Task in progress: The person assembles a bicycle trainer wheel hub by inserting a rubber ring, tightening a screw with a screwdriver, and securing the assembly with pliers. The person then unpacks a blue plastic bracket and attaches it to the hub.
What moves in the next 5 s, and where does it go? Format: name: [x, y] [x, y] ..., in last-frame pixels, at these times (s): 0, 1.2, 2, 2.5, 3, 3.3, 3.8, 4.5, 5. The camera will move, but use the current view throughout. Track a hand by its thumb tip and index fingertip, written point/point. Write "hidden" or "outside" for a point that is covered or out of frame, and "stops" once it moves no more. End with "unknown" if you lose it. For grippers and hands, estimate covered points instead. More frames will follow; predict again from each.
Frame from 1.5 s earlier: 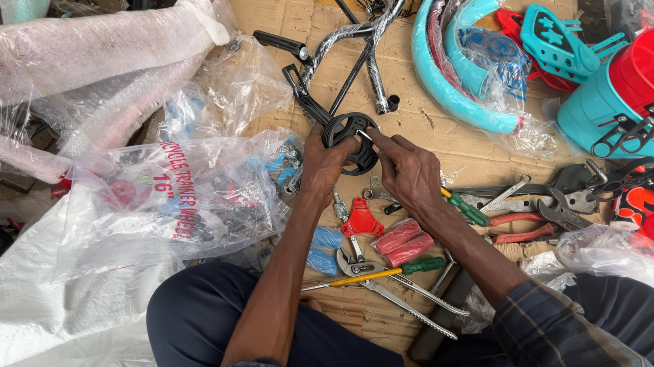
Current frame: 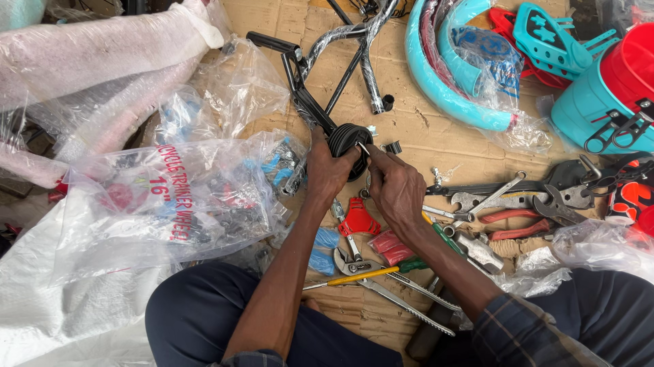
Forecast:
black trainer wheel with metal bracket: [349, 150] [348, 144] [349, 147] [339, 123] [350, 132] [356, 137] [356, 147] [342, 99] [344, 130]
screwdriver with green handle and yellow shaft: [425, 217] [436, 215] [448, 186] [437, 169] [397, 151] [394, 149] [389, 138] [398, 142] [441, 204]
left hand: [357, 149]/[335, 135] [357, 148]/[328, 127] [359, 155]/[330, 129] [329, 114]/[322, 110] [341, 125]/[333, 117] [348, 133]/[311, 127] [346, 158]/[338, 131] [336, 112]/[321, 77] [342, 140]/[332, 124]
right hand: [374, 164]/[368, 144] [371, 159]/[367, 145] [375, 159]/[368, 151] [460, 111]/[454, 118] [379, 141]/[382, 144] [370, 139]/[373, 132] [366, 148]/[368, 127] [395, 127]/[399, 102] [380, 164]/[374, 145]

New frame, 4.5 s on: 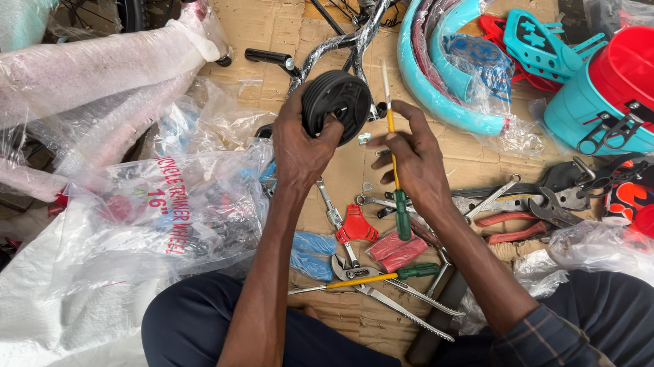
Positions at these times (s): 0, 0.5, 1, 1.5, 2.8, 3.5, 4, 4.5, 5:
black trainer wheel with metal bracket: [337, 107] [341, 137] [340, 140] [340, 138] [339, 140] [340, 138] [333, 127] [341, 139] [351, 157]
screwdriver with green handle and yellow shaft: [393, 148] [438, 210] [430, 191] [426, 195] [417, 218] [400, 210] [387, 205] [375, 161] [439, 214]
left hand: [332, 120]/[317, 86] [339, 147]/[329, 132] [342, 148]/[325, 137] [339, 150]/[326, 140] [338, 151]/[325, 135] [338, 149]/[325, 132] [328, 130]/[325, 116] [337, 142]/[330, 129] [354, 195]/[338, 143]
right hand: [390, 134]/[394, 109] [377, 170]/[370, 151] [374, 167]/[358, 145] [334, 189]/[360, 159] [331, 178]/[360, 170] [336, 178]/[353, 176] [340, 159]/[351, 166] [365, 165]/[369, 162] [366, 184]/[367, 182]

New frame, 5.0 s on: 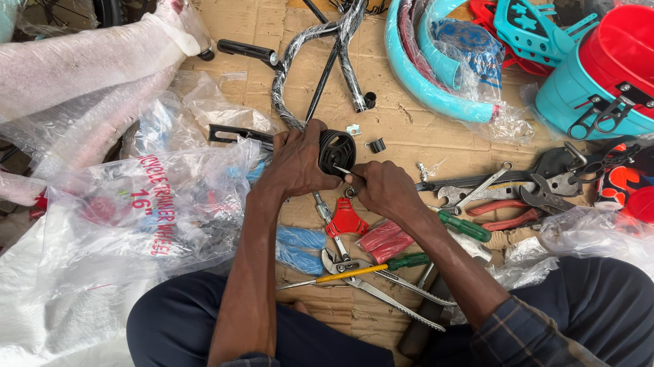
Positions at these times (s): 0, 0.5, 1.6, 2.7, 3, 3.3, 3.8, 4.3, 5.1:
black trainer wheel with metal bracket: [335, 152] [339, 151] [337, 151] [332, 136] [329, 102] [333, 124] [323, 111] [315, 79] [324, 99]
screwdriver with green handle and yellow shaft: [421, 206] [424, 188] [424, 178] [438, 162] stops
silver slip-joint pliers: [370, 281] [370, 281] [370, 281] [370, 281] [362, 277] [368, 284] [424, 196] [372, 182] [389, 166]
left hand: [339, 190]/[321, 138] [348, 178]/[333, 136] [341, 168]/[332, 138] [332, 144]/[316, 120] [333, 113]/[310, 89] [330, 100]/[323, 111] [325, 96]/[319, 100] [313, 70]/[306, 60] [314, 90]/[312, 86]
right hand: [351, 178]/[353, 176] [357, 177]/[365, 162] [363, 185]/[359, 128] [391, 221]/[391, 217] [386, 311]/[384, 270] [399, 318]/[379, 256] [411, 248]/[402, 225] [374, 199]/[349, 177] [390, 178]/[371, 161]

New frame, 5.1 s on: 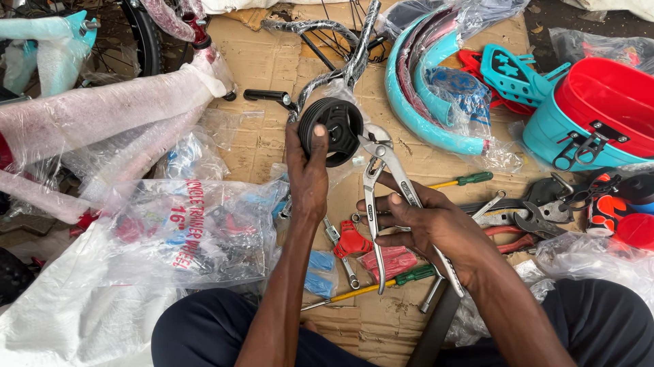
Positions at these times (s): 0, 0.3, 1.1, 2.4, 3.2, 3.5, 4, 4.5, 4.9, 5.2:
black trainer wheel with metal bracket: [331, 131] [335, 135] [356, 139] [367, 146] [351, 135] [354, 142] [373, 128] [399, 150] [392, 148] [391, 151]
silver slip-joint pliers: [389, 189] [378, 192] [388, 197] [387, 204] [379, 215] [415, 213] [405, 196] [403, 203] [394, 199] [394, 202]
left hand: [323, 124]/[321, 120] [329, 125]/[328, 127] [368, 166]/[351, 126] [373, 168]/[354, 139] [359, 148]/[338, 120] [352, 156]/[346, 128] [378, 144]/[361, 120] [402, 170]/[385, 137] [400, 174]/[384, 143] [399, 176]/[379, 142]
right hand: [392, 200]/[374, 186] [378, 198]/[363, 191] [391, 182]/[373, 189] [371, 186]/[371, 190] [393, 208]/[382, 201] [417, 210]/[401, 206] [416, 216]/[399, 205] [439, 200]/[392, 195] [439, 192]/[393, 189] [423, 200]/[394, 193]

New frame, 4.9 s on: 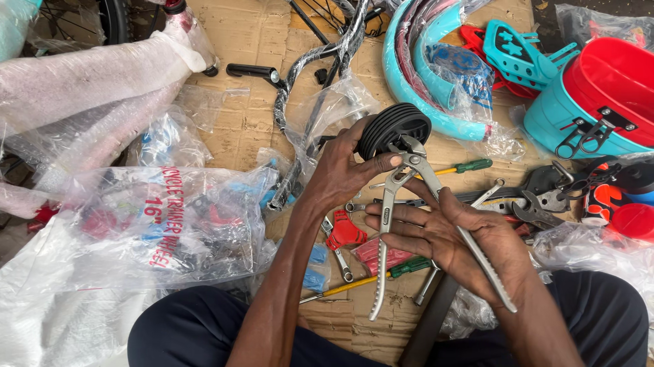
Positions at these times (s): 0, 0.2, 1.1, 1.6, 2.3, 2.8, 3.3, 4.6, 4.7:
black trainer wheel with metal bracket: [394, 134] [393, 137] [392, 144] [243, 71] [346, 114] [360, 121] [381, 134] [380, 147] [380, 148]
silver slip-joint pliers: [419, 200] [414, 201] [414, 214] [391, 252] [367, 287] stops
red three-armed plastic hub cap: [344, 230] [344, 230] [344, 230] [344, 230] [332, 229] [371, 202] [379, 149] [385, 161] [385, 162]
left hand: [403, 162]/[386, 127] [401, 164]/[379, 127] [398, 174]/[382, 139] [232, 82]/[245, 72] [309, 96]/[327, 99] [320, 103]/[322, 96] [345, 125]/[369, 107] [388, 170]/[380, 131] [388, 170]/[382, 133]
right hand: [448, 185]/[396, 179] [429, 192]/[396, 182] [400, 212]/[403, 180] [387, 269]/[384, 248] [339, 255]/[329, 228] [392, 205]/[380, 184] [399, 141]/[395, 126] [407, 157]/[419, 151] [408, 160]/[428, 142]

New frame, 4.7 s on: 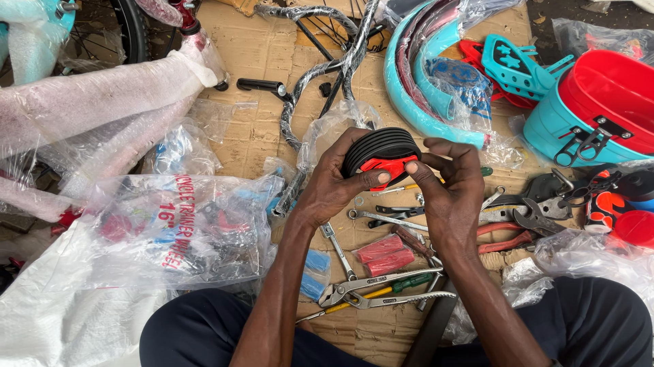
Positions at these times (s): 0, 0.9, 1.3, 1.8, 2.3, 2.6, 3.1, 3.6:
black trainer wheel with metal bracket: [381, 157] [377, 155] [376, 155] [390, 153] [396, 165] [396, 159] [399, 163] [381, 162]
red three-armed plastic hub cap: [385, 170] [381, 169] [378, 167] [389, 162] [395, 168] [398, 166] [393, 169] [385, 174]
left hand: [389, 178]/[383, 142] [384, 164]/[378, 138] [384, 158]/[374, 134] [386, 168]/[377, 123] [400, 178]/[393, 140] [394, 152]/[393, 119] [410, 177]/[396, 129] [391, 161]/[385, 132]
right hand: [409, 169]/[428, 152] [402, 168]/[404, 135] [398, 161]/[401, 138] [390, 175]/[408, 143] [392, 175]/[399, 140] [413, 157]/[411, 128] [407, 157]/[406, 136] [418, 152]/[405, 136]

